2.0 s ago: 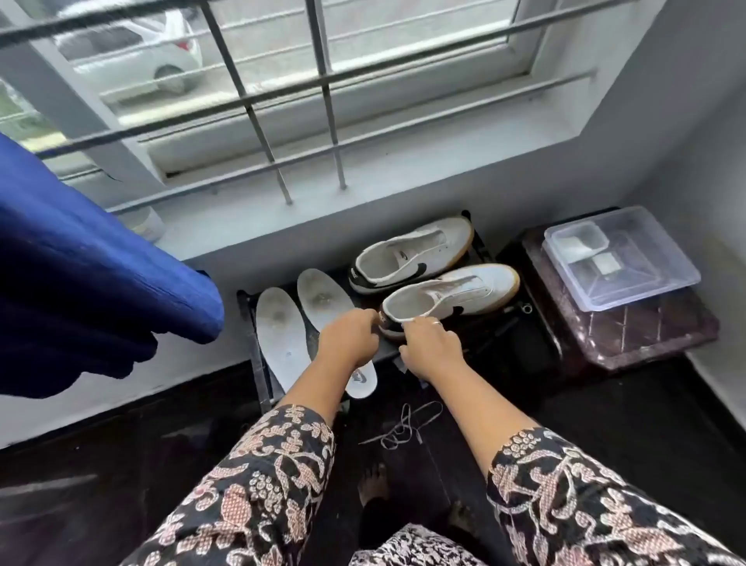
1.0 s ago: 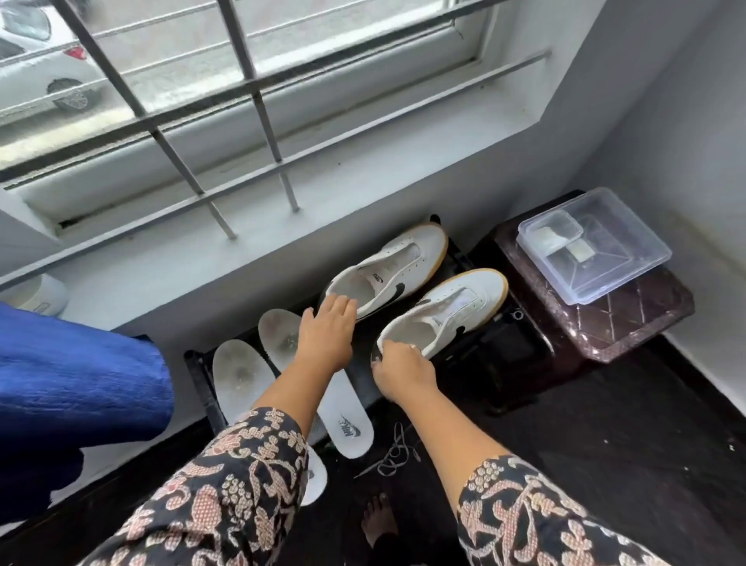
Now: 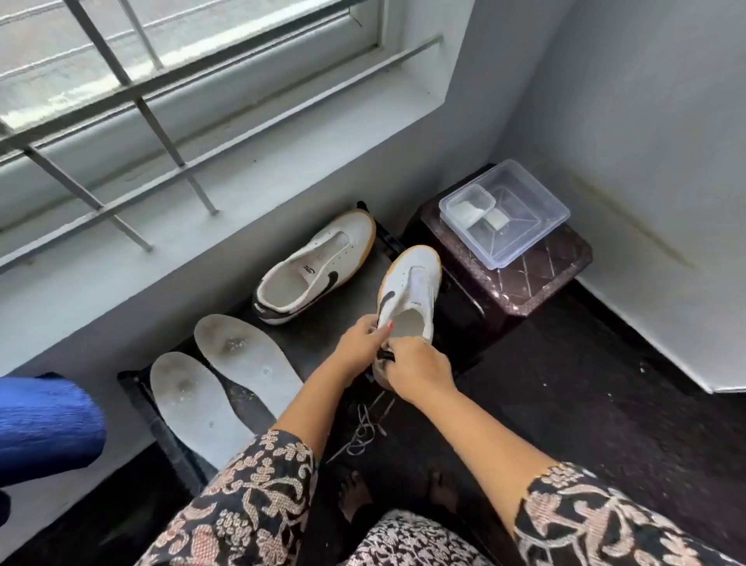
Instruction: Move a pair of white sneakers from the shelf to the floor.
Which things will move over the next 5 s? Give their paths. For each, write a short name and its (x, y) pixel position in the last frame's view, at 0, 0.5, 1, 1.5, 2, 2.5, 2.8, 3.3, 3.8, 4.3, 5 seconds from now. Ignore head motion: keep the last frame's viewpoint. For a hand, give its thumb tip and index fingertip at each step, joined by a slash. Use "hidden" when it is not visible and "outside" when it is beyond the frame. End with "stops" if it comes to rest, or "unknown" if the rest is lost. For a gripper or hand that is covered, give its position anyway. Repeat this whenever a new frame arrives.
white sneaker with black swoosh: (409, 306) (489, 383) (480, 425) (422, 408) (422, 396) (398, 402) (409, 409) (423, 402) (440, 417) stops
white sneaker with black swoosh: (317, 266) (317, 266) (317, 266) (317, 266) (317, 266) (317, 266) (317, 266) (317, 266) (317, 266) (318, 265) (393, 291)
left hand: (399, 327)/(390, 337) (495, 422)/(447, 376) (482, 455)/(465, 412) (421, 446)/(422, 424) (414, 436)/(422, 419) (398, 443)/(404, 424) (400, 450)/(409, 431) (408, 445)/(418, 421) (409, 355)/(418, 342) (262, 306)/(259, 288) (381, 339)/(384, 302)
right hand: (383, 354)/(384, 341) (528, 459)/(512, 450) (508, 481)/(499, 480) (442, 449)/(436, 447) (444, 442)/(432, 440) (423, 441)/(416, 442) (427, 454)/(418, 454) (430, 451)/(425, 450) (428, 331)/(420, 322) (278, 322)/(274, 308) (409, 374)/(402, 367)

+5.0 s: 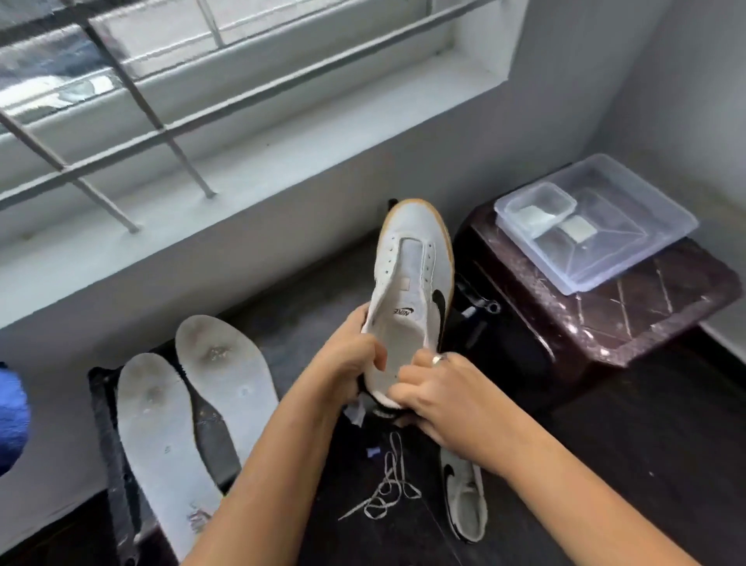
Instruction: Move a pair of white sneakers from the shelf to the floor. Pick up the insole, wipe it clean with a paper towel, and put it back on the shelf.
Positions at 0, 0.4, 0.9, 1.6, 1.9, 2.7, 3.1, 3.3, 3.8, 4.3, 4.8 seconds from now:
white sneaker with black swoosh: (462, 484) (462, 484) (462, 484) (464, 466) (461, 463) (436, 453) (438, 461) (440, 461) (419, 466) stops
white sneaker with black swoosh: (408, 301) (548, 401) (543, 510) (509, 495) (500, 491) (475, 460) (474, 456) (474, 455) (472, 471) stops
left hand: (378, 366)/(395, 316) (536, 454)/(553, 403) (539, 542)/(531, 530) (467, 531)/(475, 514) (460, 530)/(473, 523) (445, 516)/(457, 508) (449, 528)/(460, 519) (447, 527)/(465, 514) (446, 480)/(445, 464) (273, 482)/(269, 453) (181, 446)/(180, 432)
right hand: (415, 426)/(403, 414) outside/(599, 562) outside outside outside/(503, 562) (496, 534)/(487, 523) (502, 544)/(494, 533) (499, 524)/(488, 511) (445, 459)/(437, 456) (295, 417)/(293, 408) (264, 399)/(282, 380)

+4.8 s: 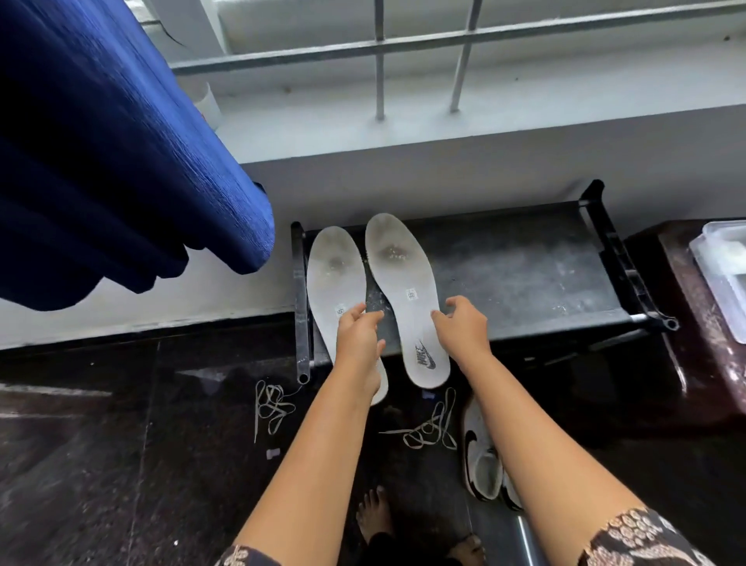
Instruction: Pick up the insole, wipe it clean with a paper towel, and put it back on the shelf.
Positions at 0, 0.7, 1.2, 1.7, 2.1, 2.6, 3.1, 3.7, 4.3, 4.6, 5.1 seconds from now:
white Nike insole: (409, 299) (437, 295) (437, 293) (436, 292) (435, 293) (431, 290) (455, 292) (468, 295) (471, 290) (470, 290) (465, 295)
white paper towel: (730, 257) (730, 257) (730, 257) (730, 257) (730, 257) (730, 257) (730, 257) (730, 257) (739, 244) (744, 236) outside
left hand: (379, 315)/(369, 304) (427, 283)/(429, 289) (425, 277)/(431, 286) (426, 275)/(433, 285) (426, 267)/(427, 282) (408, 267)/(415, 279) (450, 262)/(442, 275) (453, 279)/(462, 271) (462, 266)/(466, 263) (463, 268)/(465, 262) (456, 272)/(458, 266)
right hand: (435, 310)/(446, 302) (465, 300)/(455, 295) (467, 298)/(456, 294) (467, 297)/(454, 292) (467, 294)/(454, 290) (463, 290)/(452, 286) (727, 270)/(729, 257) outside (711, 260)/(714, 266) (718, 254)/(727, 269) outside

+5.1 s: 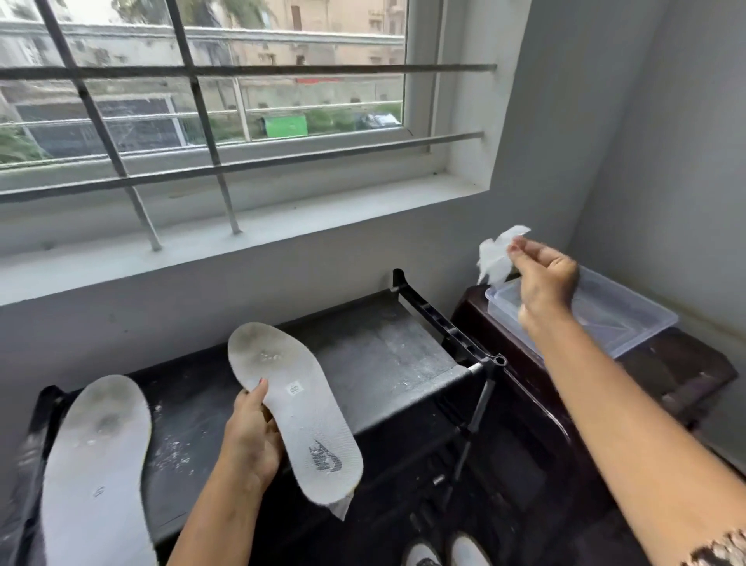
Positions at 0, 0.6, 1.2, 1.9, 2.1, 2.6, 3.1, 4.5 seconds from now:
white Nike insole: (297, 406) (275, 449) (259, 449) (276, 445) (274, 443) (277, 449) (279, 451) (240, 431)
white paper towel: (499, 256) (329, 361) (260, 420) (292, 341) (231, 367) (233, 365) (277, 351) (254, 429)
left hand: (269, 377)/(279, 373) (200, 424)/(265, 397) (214, 418)/(281, 400) (230, 415)/(291, 400) (230, 406)/(293, 397) (235, 408)/(304, 399) (236, 413)/(300, 401) (203, 419)/(261, 397)
right hand: (506, 248)/(510, 241) (330, 358)/(322, 352) (252, 428)/(225, 421) (294, 346)/(281, 352) (244, 364)/(210, 364) (248, 359)/(221, 376) (280, 354)/(271, 352) (253, 439)/(239, 444)

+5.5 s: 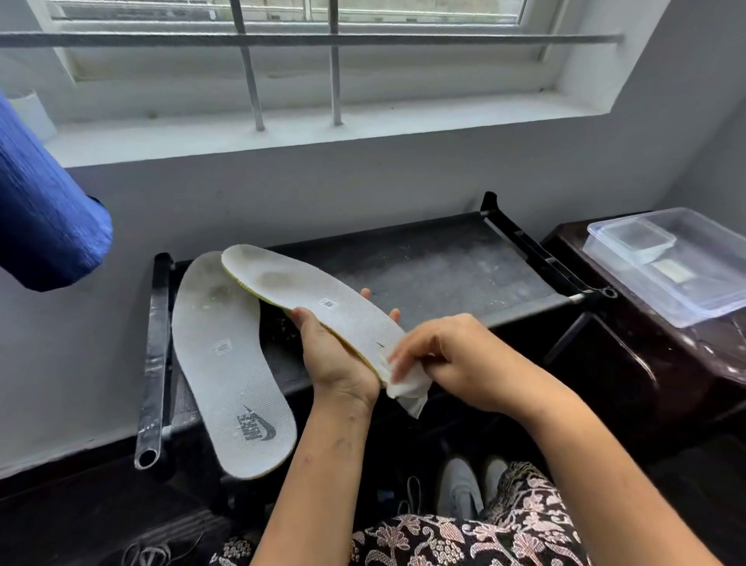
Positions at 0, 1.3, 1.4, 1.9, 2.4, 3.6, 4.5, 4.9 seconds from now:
white Nike insole: (329, 312) (381, 301) (377, 297) (381, 307) (385, 302) (399, 307) (386, 302) (380, 305)
white paper towel: (409, 385) (407, 249) (403, 228) (354, 244) (321, 244) (389, 160) (398, 200) (422, 274)
left hand: (299, 306)/(342, 276) (346, 288)/(385, 277) (346, 287)/(377, 276) (353, 285)/(383, 280) (358, 286)/(390, 271) (370, 295)/(411, 287) (355, 292)/(401, 288) (351, 295)/(401, 288)
right hand: (430, 367)/(393, 376) (425, 261)/(407, 267) (420, 231)/(403, 235) (383, 239)/(352, 238) (352, 245)/(326, 244) (413, 160)/(387, 153) (416, 213)/(395, 204) (407, 230)/(391, 224)

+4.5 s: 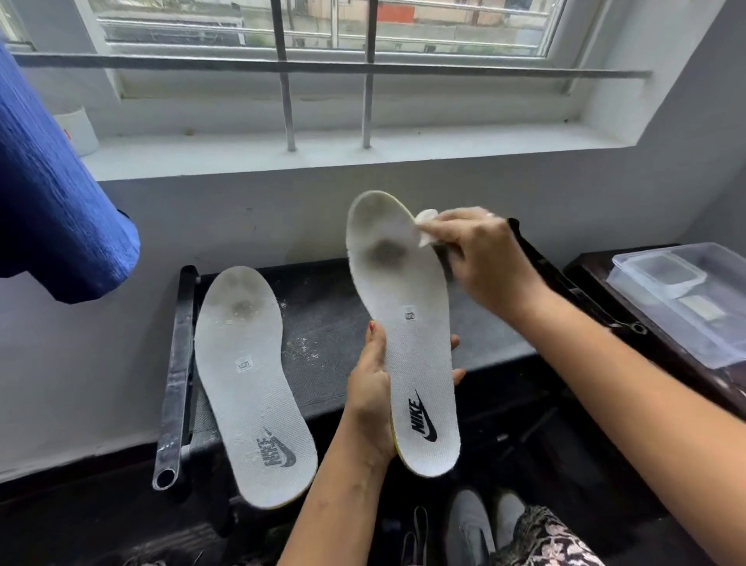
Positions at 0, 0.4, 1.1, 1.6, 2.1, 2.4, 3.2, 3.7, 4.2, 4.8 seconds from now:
white Nike insole: (410, 328) (404, 331) (393, 334) (393, 330) (393, 320) (387, 333) (378, 324) (412, 341) (414, 341) (399, 334)
white paper towel: (427, 226) (449, 302) (428, 251) (416, 395) (440, 409) (467, 350) (412, 423) (397, 239) (407, 212) (415, 200)
left hand: (380, 317)/(425, 314) (376, 320)/(426, 314) (364, 321)/(409, 311) (367, 319)/(431, 317) (365, 314)/(429, 315) (360, 328)/(429, 321) (348, 322)/(419, 331) (378, 324)/(430, 327) (380, 325)/(426, 328) (369, 321)/(420, 326)
right hand: (445, 240)/(424, 231) (433, 256)/(417, 249) (433, 241)/(427, 238) (433, 399)/(401, 406) (465, 435)/(431, 431) (483, 362)/(455, 347) (430, 415)/(394, 411) (411, 231)/(390, 227) (419, 209)/(402, 206) (426, 207)/(411, 205)

